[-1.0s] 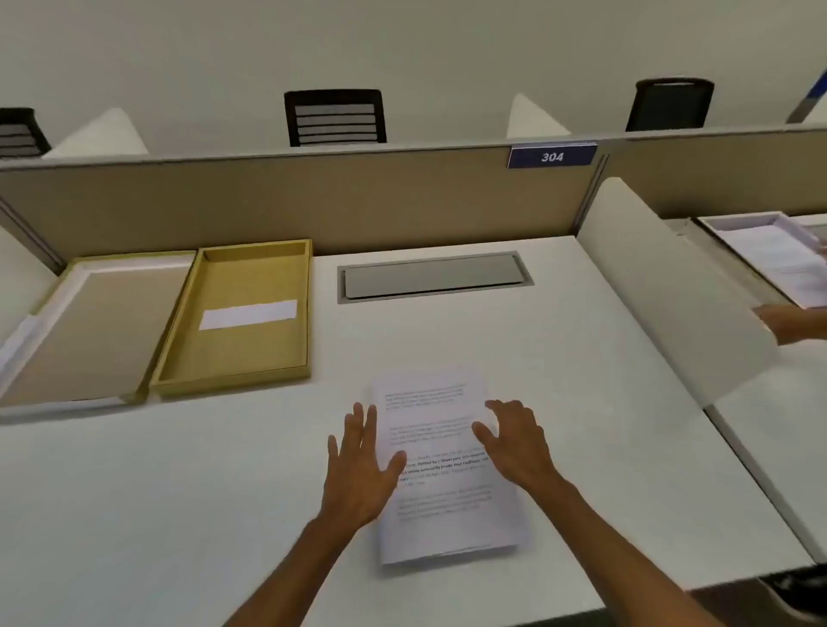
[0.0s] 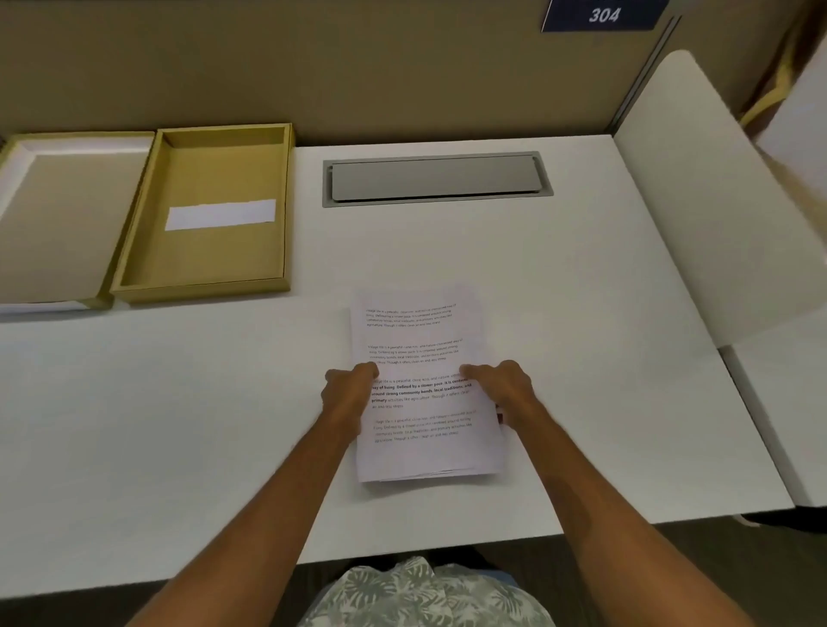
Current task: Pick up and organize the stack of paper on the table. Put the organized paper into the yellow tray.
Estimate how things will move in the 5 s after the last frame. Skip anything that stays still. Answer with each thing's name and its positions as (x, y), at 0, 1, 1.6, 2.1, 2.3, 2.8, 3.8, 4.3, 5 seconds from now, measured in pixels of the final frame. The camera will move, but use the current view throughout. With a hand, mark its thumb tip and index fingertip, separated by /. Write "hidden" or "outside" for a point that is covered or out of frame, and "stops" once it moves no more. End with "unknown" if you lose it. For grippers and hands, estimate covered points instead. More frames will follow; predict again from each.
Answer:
stack of printed white paper: (424, 384) (420, 319) (422, 328) (418, 336) (418, 334) (415, 331) (411, 327) (329, 317) (179, 225)
left hand: (378, 372)/(367, 378) (363, 354)/(350, 318) (360, 355)/(339, 312) (372, 337)/(325, 300) (351, 316)/(328, 300) (319, 293)/(331, 296) (339, 356)/(337, 337) (262, 319)/(256, 311) (128, 212)/(121, 215)
right hand: (460, 371)/(477, 379) (482, 337)/(481, 309) (481, 342)/(480, 319) (471, 340)/(483, 302) (483, 323)/(499, 292) (517, 272)/(499, 307) (475, 340)/(471, 315) (394, 302)/(391, 287) (243, 217)/(252, 217)

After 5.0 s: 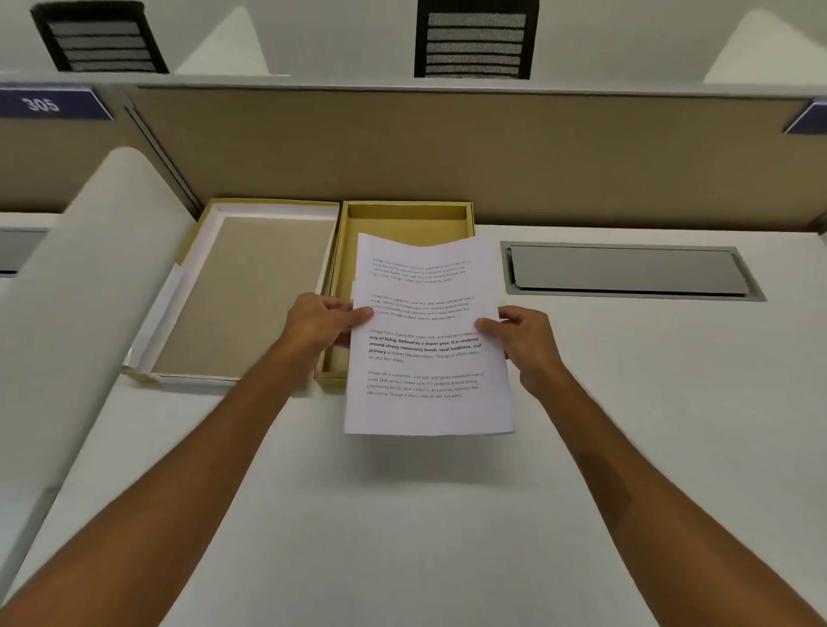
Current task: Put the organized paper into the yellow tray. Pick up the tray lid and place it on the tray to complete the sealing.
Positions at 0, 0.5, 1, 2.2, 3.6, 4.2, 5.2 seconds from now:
stack of printed white paper: (425, 332) (405, 275) (405, 282) (395, 278) hidden hidden hidden
yellow tray lid with white panel: (246, 292) (246, 292) (246, 292) (230, 283) (407, 288) (410, 294) (409, 304)
left hand: (371, 313)/(359, 312) (365, 259)/(353, 261) (364, 270)/(347, 265) (286, 371)/(246, 374) (345, 386)/(325, 347) (338, 331)/(327, 320) (337, 270)/(330, 256)
right hand: (479, 323)/(480, 320) (446, 267)/(452, 265) (448, 273)/(459, 275) (406, 330)/(405, 322) (481, 338)/(477, 341) (478, 331)/(492, 323) (466, 270)/(475, 252)

